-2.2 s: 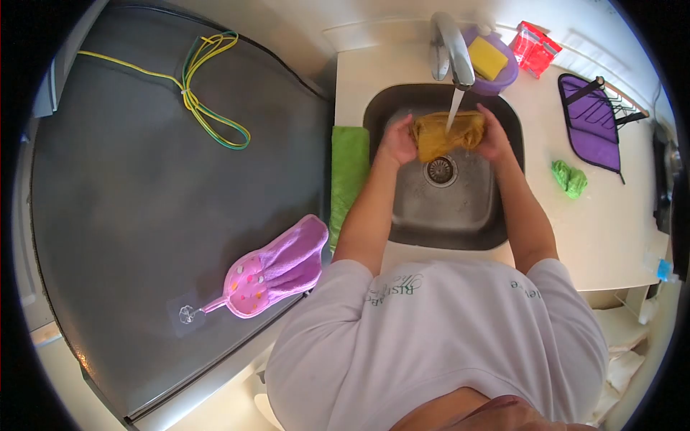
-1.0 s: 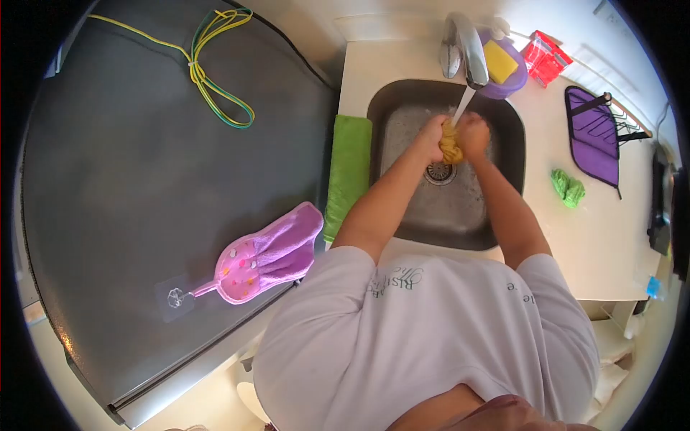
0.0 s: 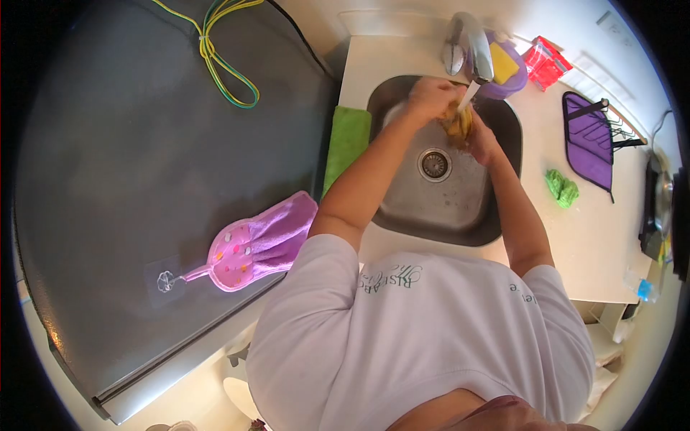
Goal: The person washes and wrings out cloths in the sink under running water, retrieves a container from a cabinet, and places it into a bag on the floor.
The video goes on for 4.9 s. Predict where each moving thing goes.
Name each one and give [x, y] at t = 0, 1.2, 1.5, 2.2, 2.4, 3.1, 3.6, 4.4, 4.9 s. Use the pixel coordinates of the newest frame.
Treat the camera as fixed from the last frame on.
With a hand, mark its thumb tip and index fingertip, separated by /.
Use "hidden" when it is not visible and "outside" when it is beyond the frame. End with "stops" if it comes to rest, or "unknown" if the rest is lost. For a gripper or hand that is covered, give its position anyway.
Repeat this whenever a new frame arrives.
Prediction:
yellow cloth: [458, 124] [460, 152] [438, 188] [431, 155] [425, 155] [430, 191] [413, 176] [599, 245] [579, 257]
left hand: [465, 89]/[455, 99] [466, 133]/[461, 136] [443, 161]/[439, 163] [418, 112]/[415, 125] [411, 111]/[408, 125] [470, 150]/[453, 168] [425, 155]/[427, 168] [577, 255]/[567, 251] [587, 262]/[582, 251]
right hand: [469, 108]/[453, 114] [439, 165]/[437, 165] [423, 194]/[426, 192] [460, 65]/[458, 73] [443, 73]/[449, 80] [434, 203]/[442, 205] [422, 195]/[429, 189] [643, 309]/[642, 303] [623, 269]/[621, 260]

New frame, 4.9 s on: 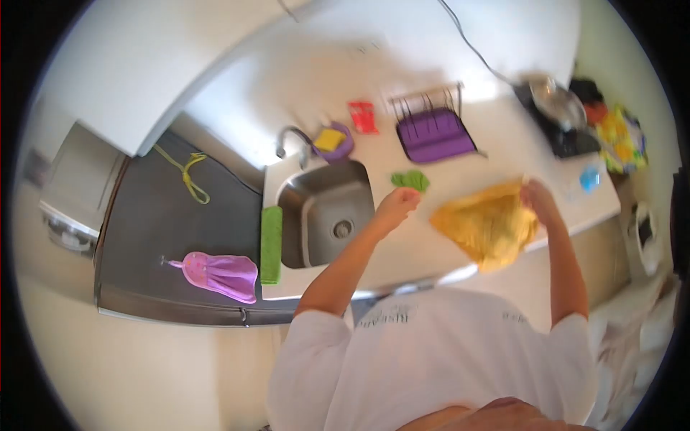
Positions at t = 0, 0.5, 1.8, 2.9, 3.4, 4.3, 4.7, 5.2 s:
yellow cloth: [491, 222] [473, 235] stops
white cabinet door: [151, 65] [177, 39] [84, 207] [86, 224] stops
white paper meal box with blue label: hidden hidden [77, 174] [136, 69] [134, 71] [323, 241] [358, 221] [393, 229]
left hand: [418, 198]/[416, 197] [219, 31]/[243, 32] [106, 335]/[113, 339] [215, 331]/[225, 334] [218, 316]/[227, 320] [276, 224]/[300, 210] [339, 231]/[356, 220] [366, 237]/[394, 233]
right hand: [527, 184]/[523, 181] [360, 18]/[352, 18] outside/[492, 26] [173, 43]/[172, 15] [181, 36]/[177, 8] [415, 260]/[414, 259] [425, 269]/[426, 265] [463, 289]/[494, 267]

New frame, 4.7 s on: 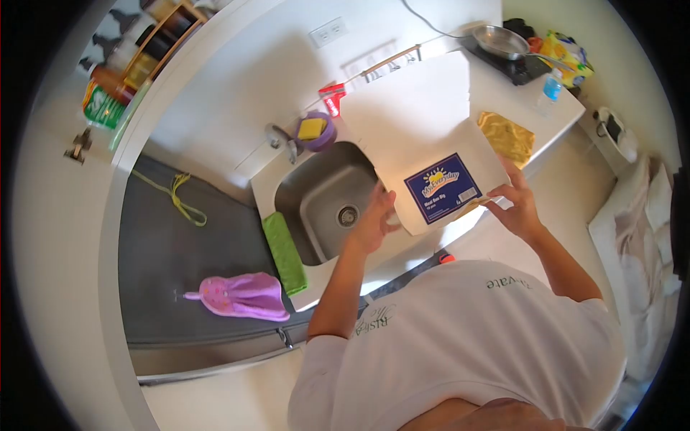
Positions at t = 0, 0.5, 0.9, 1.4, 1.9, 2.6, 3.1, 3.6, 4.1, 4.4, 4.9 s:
white paper meal box with blue label: [426, 156] [485, 135] [646, 199] [642, 123] [641, 79] [557, 6] [542, 7] [535, 8] [542, 14] [545, 22] [545, 22]
black backpack: [519, 28] [519, 28] [519, 28] [519, 28] [519, 28] [519, 28] [519, 28] [523, 7] [516, 12] stops
left hand: [388, 191]/[394, 182] [433, 177]/[449, 173] [618, 197]/[609, 177] [624, 118]/[614, 116] [627, 75]/[619, 73] [549, 17]/[544, 19] outside/[524, 2] [527, 7]/[519, 1] [506, 1]/[503, 0] outside outside
right hand: [489, 202]/[493, 194] [547, 189]/[553, 169] [647, 231]/[647, 221] [652, 157]/[650, 153] [653, 106]/[650, 106] [572, 24]/[571, 31] [551, 23]/[549, 23] [548, 22]/[550, 23] [538, 23]/[543, 28] [537, 31]/[539, 35] [506, 5]/[505, 5]

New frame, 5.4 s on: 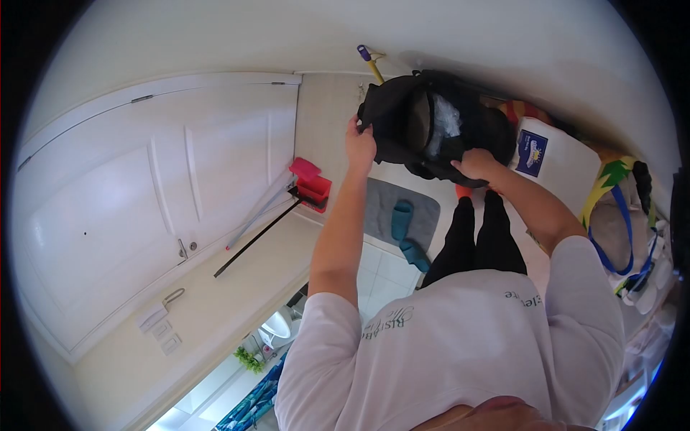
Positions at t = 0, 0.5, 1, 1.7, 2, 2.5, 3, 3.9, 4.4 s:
white paper meal box with blue label: [552, 164] [552, 164] [552, 164] [550, 165] [533, 161] [533, 224] [545, 254] [628, 258] [633, 252]
red and yellow striped bag: [522, 114] [522, 114] [522, 114] [522, 114] [522, 114] [543, 149] [538, 161] [535, 170] [533, 167]
left hand: [370, 125]/[360, 115] [378, 125]/[366, 115] [398, 128]/[368, 108] [472, 154]/[466, 136] [480, 150]/[471, 139] [504, 156]/[506, 146] [527, 166]/[529, 150] [490, 99]/[487, 106] [501, 142]/[478, 101]
right hand: [458, 165]/[463, 157] [433, 179]/[423, 180] [477, 161]/[481, 146] [546, 200]/[552, 198] [537, 199]/[540, 173] [539, 254]/[538, 250] [544, 287]/[540, 286] [603, 286]/[597, 276] [607, 278]/[605, 267]

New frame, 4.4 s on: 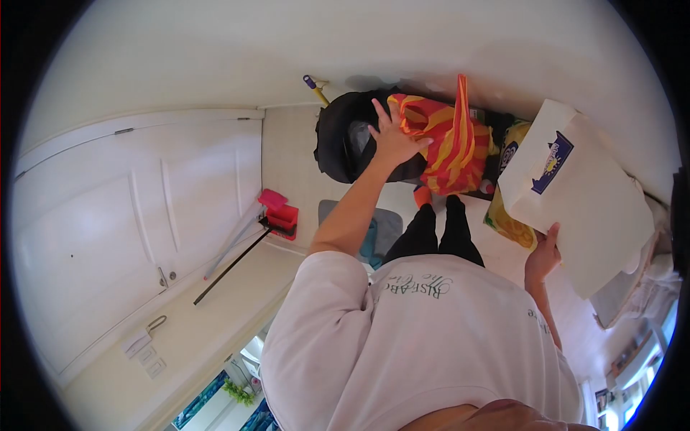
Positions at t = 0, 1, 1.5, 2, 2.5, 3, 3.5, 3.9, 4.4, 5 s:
white paper meal box with blue label: [571, 189] [574, 185] [522, 190] [506, 180] [594, 222] [544, 215] [468, 179] [475, 190] [477, 195] [478, 173]
red and yellow striped bag: [447, 142] [447, 155] [431, 171] [427, 177] [445, 168] [472, 171] [460, 165] [449, 160] [466, 161] [466, 144]
left hand: [420, 132]/[395, 102] [442, 227]/[452, 218] [462, 266]/[476, 253] [458, 258]/[470, 241] [436, 223]/[436, 199] [479, 268]/[486, 252] [483, 259]/[494, 242] [473, 209]/[465, 186] [470, 170]/[466, 146] [458, 109]/[451, 107]
right hand: [557, 226]/[553, 219] [572, 221]/[573, 216] [552, 221]/[549, 214] [535, 195]/[532, 195] [624, 253]/[619, 245] [584, 234]/[578, 221] [483, 168]/[486, 162] [485, 177]/[492, 166] [498, 195]/[499, 185] [499, 192]/[502, 167]

